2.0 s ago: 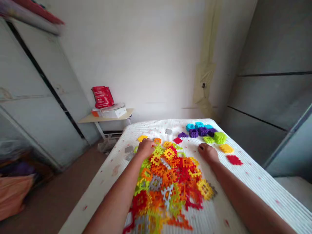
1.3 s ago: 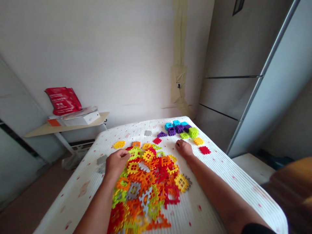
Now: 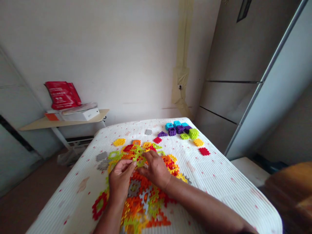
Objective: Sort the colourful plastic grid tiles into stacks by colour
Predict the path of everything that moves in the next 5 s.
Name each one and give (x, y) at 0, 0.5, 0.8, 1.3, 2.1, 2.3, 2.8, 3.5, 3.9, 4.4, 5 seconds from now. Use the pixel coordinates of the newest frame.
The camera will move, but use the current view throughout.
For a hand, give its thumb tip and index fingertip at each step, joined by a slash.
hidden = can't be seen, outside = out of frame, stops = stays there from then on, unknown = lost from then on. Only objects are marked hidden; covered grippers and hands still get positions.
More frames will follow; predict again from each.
lime green window grid tile: (139, 157) (182, 133) (183, 134) stops
lime green tile with arched hole: hidden hidden hidden hidden hidden hidden hidden (133, 150) (130, 158) (136, 161) (142, 167)
left hand: (137, 162)/(133, 162) (126, 160)/(122, 157) (127, 162)/(124, 158) (127, 161)/(125, 158) (124, 162)/(123, 159) (122, 161)/(123, 158) (134, 153)/(135, 149) (129, 151)/(131, 150) (127, 160)/(125, 157) (131, 162)/(128, 161) (137, 165)/(133, 160)
right hand: (139, 170)/(139, 157) (181, 135)/(184, 131) (182, 136)/(186, 134) (183, 137)/(186, 137) (178, 143)/(177, 144) (177, 146)/(176, 148) (176, 146)/(176, 148) (176, 146)/(176, 147) (176, 146)/(176, 148) (177, 147)/(176, 149) (149, 176)/(143, 162)

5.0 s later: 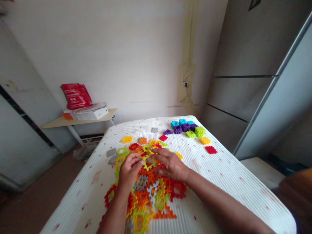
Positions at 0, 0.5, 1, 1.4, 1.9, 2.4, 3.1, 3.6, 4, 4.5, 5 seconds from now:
lime green tile with arched hole: (149, 162) (151, 165) (184, 140) (185, 141) (183, 139) (183, 136) stops
lime green triangular tile: hidden hidden hidden hidden (163, 144) (163, 144) (163, 145) (165, 142) (159, 143) (147, 156) (169, 139)
left hand: (144, 160)/(140, 156) (146, 161)/(142, 155) (138, 158)/(134, 153) (138, 159)/(134, 154) (139, 159)/(136, 155) (139, 159)/(136, 155) (138, 158)/(136, 156) (138, 159)/(137, 156) (143, 161)/(145, 158) (144, 160)/(144, 164) (140, 159)/(141, 159)
right hand: (156, 171)/(150, 158) (154, 171)/(149, 160) (187, 144)/(184, 139) (188, 145)/(187, 142) (179, 147)/(181, 142) (177, 143)/(179, 139) (170, 145)/(168, 144) (169, 144)/(170, 145) (160, 149)/(162, 149) (147, 166)/(151, 163) (174, 139)/(174, 145)

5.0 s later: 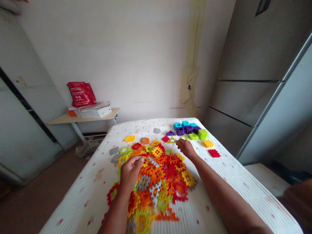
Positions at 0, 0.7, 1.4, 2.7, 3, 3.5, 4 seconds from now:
right hand: (177, 141)/(177, 146) (176, 150)/(177, 151) (175, 147)/(175, 147) (164, 141)/(166, 139) (163, 143)/(163, 141) (164, 143)/(164, 141) unknown

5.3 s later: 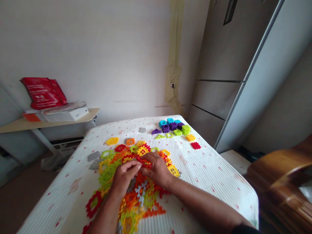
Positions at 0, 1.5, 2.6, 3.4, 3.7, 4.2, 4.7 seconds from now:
solid red square tile: (143, 162) (144, 166) (140, 163) (190, 144) (196, 145) stops
left hand: (140, 166)/(140, 166) (145, 173)/(147, 157) (135, 163)/(128, 150) (136, 162)/(125, 148) stops
right hand: (141, 170)/(140, 159) (165, 150)/(160, 149) (143, 171)/(142, 158) (191, 149)/(185, 141) (201, 148)/(194, 142) (200, 148)/(194, 145) (192, 146)/(197, 142)

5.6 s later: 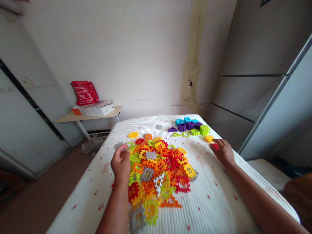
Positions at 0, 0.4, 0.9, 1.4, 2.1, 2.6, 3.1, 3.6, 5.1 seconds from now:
solid red square tile: (163, 144) (163, 144) (163, 143) (158, 142) (146, 149) (147, 155) (200, 139) (218, 146) (215, 144)
left hand: (129, 150)/(127, 145) (139, 154)/(143, 152) (140, 155)/(143, 152) (143, 152)/(145, 148) (143, 151)/(142, 151) (145, 153)/(143, 153) (143, 151)/(142, 149) stops
right hand: (211, 144)/(211, 141) (178, 145)/(172, 142) (165, 147)/(165, 144) (162, 142)/(163, 140) (149, 157)/(148, 143) (147, 163)/(144, 149) (199, 146)/(195, 134) (219, 150)/(216, 141) (213, 146)/(218, 141)

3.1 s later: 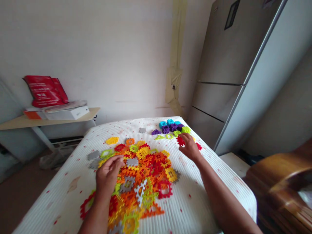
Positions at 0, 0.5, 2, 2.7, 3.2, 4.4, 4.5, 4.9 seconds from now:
solid red square tile: (181, 140) (197, 145) (195, 143) stops
right hand: (181, 147)/(177, 135) (198, 149)/(195, 141) (193, 146)/(197, 141) (191, 146)/(196, 141) (191, 146)/(196, 142) (172, 153)/(169, 152) (164, 159)/(160, 156) (162, 149)/(161, 153)

